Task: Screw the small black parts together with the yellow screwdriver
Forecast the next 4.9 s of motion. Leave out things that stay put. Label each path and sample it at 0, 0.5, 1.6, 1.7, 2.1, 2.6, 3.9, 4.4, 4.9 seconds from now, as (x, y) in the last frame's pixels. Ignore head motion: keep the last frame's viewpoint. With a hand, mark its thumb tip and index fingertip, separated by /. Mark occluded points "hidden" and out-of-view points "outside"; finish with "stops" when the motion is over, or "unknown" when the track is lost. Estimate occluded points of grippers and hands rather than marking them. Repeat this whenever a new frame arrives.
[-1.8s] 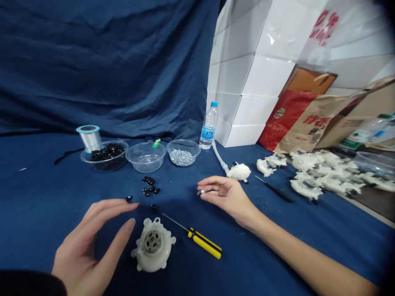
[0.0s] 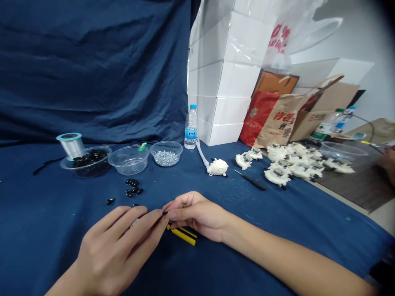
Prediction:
yellow and black screwdriver: (180, 234) (180, 234) (180, 234) (180, 234) (180, 234) (180, 234) (180, 234) (333, 199) (172, 190)
small black part with screw: (165, 213) (167, 211) (162, 212) (162, 213) (164, 218) (163, 223) (143, 203) (144, 205) (144, 208)
left hand: (146, 231)/(168, 219) (156, 220)/(165, 218) (160, 212)/(161, 210) (162, 216)/(162, 211) (163, 219)/(163, 224) (166, 223)/(162, 230) (141, 204)/(135, 197) unknown
right hand: (168, 216)/(167, 213) (164, 214)/(169, 211) (165, 209)/(166, 214) (168, 208)/(166, 214) (167, 216)/(167, 220) (173, 219)/(166, 224) (168, 233)/(168, 211) (320, 192)/(300, 189) (154, 200)/(168, 189)

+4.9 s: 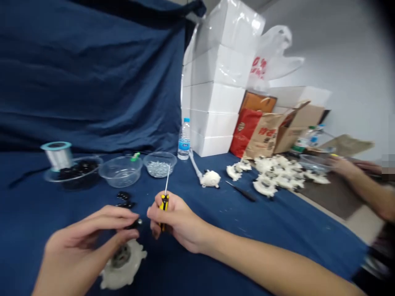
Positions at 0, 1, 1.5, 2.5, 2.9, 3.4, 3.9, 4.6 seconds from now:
yellow and black screwdriver: (165, 203) (171, 213) (159, 224) (172, 221) (163, 225) (176, 223) (169, 223) (179, 239)
small black part with screw: (136, 224) (149, 240) (139, 247) (145, 258) (141, 248) (150, 260) (144, 243) (153, 262)
left hand: (130, 231)/(125, 227) (150, 240)/(142, 254) (138, 250)/(133, 246) (149, 260)/(142, 269) (141, 249)/(142, 252) (153, 260)/(151, 274) (140, 247)/(143, 247) (156, 262)/(150, 267)
right hand: (147, 216)/(161, 202) (145, 257)/(174, 222) (139, 261)/(165, 231) (150, 277)/(178, 231) (138, 252)/(165, 231) (147, 274)/(180, 230) (143, 244)/(169, 226) (154, 282)/(182, 240)

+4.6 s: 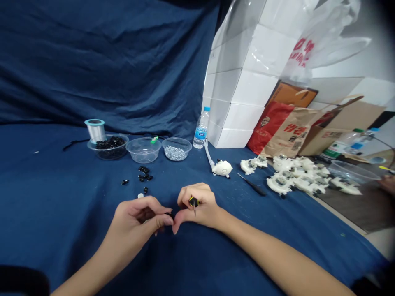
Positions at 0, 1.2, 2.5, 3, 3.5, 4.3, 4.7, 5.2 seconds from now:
yellow and black screwdriver: (193, 202) (183, 194) (181, 193) (187, 187) (183, 191) (181, 191) stops
small black part with screw: (170, 216) (167, 213) (159, 193) (163, 189) (160, 196) (161, 205) (161, 205) (161, 202)
left hand: (173, 217)/(168, 219) (164, 212)/(163, 217) (157, 194)/(156, 183) (162, 194)/(158, 181) (161, 201)/(159, 188) (155, 220)/(162, 208) (156, 218)/(161, 206) (159, 213)/(154, 200)
right hand: (172, 227)/(194, 209) (161, 214)/(184, 205) (162, 191)/(162, 185) (167, 188)/(168, 182) (167, 190)/(166, 185) (165, 193)/(165, 195) (164, 195)/(164, 195) (162, 196)/(162, 192)

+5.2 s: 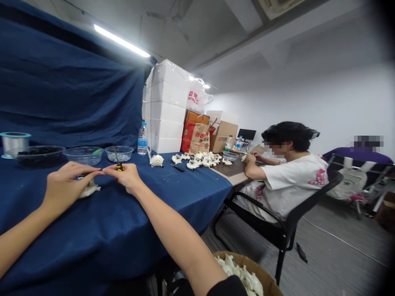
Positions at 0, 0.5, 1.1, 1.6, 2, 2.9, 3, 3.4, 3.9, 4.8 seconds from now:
yellow and black screwdriver: (119, 167) (119, 167) (119, 152) (113, 145) (113, 148) (110, 154) (109, 153) (111, 153) (111, 154) (109, 151)
small black part with screw: (102, 171) (102, 171) (102, 155) (97, 145) (100, 148) (98, 156) stops
left hand: (100, 171)/(96, 170) (98, 169)/(94, 171) (102, 154)/(102, 151) (96, 143)/(95, 143) (99, 147)/(99, 148) (96, 153)/(99, 161) (96, 152)/(98, 161) (95, 153)/(99, 160) (95, 152)/(100, 151) (97, 152)/(99, 162)
right hand: (103, 168)/(103, 168) (103, 166)/(104, 167) (104, 151)/(103, 155) (99, 142)/(98, 145) (100, 146)/(101, 149) (99, 154)/(96, 157) (98, 153)/(95, 156) (98, 154)/(99, 154) stops

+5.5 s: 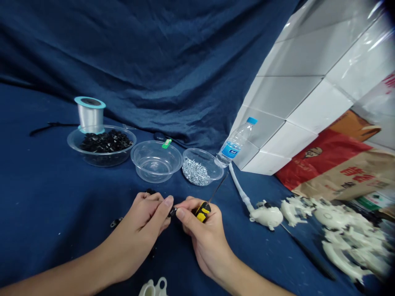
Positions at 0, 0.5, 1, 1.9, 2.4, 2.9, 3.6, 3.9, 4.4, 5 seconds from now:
yellow and black screwdriver: (203, 210) (205, 205) (206, 207) (203, 216) (203, 208) (204, 207) (204, 212) (205, 208) (204, 217) (202, 221)
small black part with screw: (173, 211) (177, 202) (178, 202) (170, 210) (176, 199) (178, 202) (174, 207) (176, 201) (176, 206) (171, 213)
left hand: (173, 197)/(159, 233) (179, 205)/(176, 205) (180, 205)/(176, 213) (171, 197)/(162, 227) (178, 200)/(175, 202) (177, 195)/(169, 214) (172, 195)/(162, 230) (181, 202)/(177, 208) (176, 198)/(168, 228) (172, 194)/(154, 230)
right hand: (175, 209)/(178, 211) (183, 198)/(183, 201) (182, 200)/(182, 202) (174, 207)/(172, 210) (179, 199)/(179, 200) (180, 199)/(179, 200) (177, 205)/(177, 206) (182, 199)/(180, 200) (179, 204)/(176, 211) (177, 207)/(172, 213)

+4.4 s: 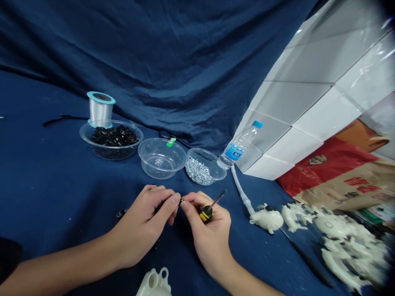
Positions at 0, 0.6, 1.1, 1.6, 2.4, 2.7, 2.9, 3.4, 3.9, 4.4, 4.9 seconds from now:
yellow and black screwdriver: (207, 213) (205, 217) (205, 202) (209, 208) (210, 205) (207, 209) (206, 213) (204, 208) (206, 210) (206, 208) (204, 216)
small black part with screw: (180, 201) (176, 208) (181, 197) (182, 202) (183, 200) (181, 204) (175, 208) (179, 204) (177, 205) (180, 203) (176, 207)
left hand: (180, 194)/(172, 221) (178, 190)/(159, 222) (183, 195)/(179, 207) (183, 198)/(172, 219) (184, 194)/(179, 212) (182, 198)/(171, 221) (179, 197)/(163, 225) (182, 200)/(173, 216) (179, 195)/(169, 216) (181, 202)/(171, 219) (180, 194)/(162, 225)
right hand: (183, 200)/(180, 206) (181, 202)/(176, 208) (183, 195)/(181, 195) (183, 201)/(183, 203) (186, 198)/(185, 201) (181, 201)/(181, 205) (179, 206)/(179, 210) (181, 202)/(180, 208) stops

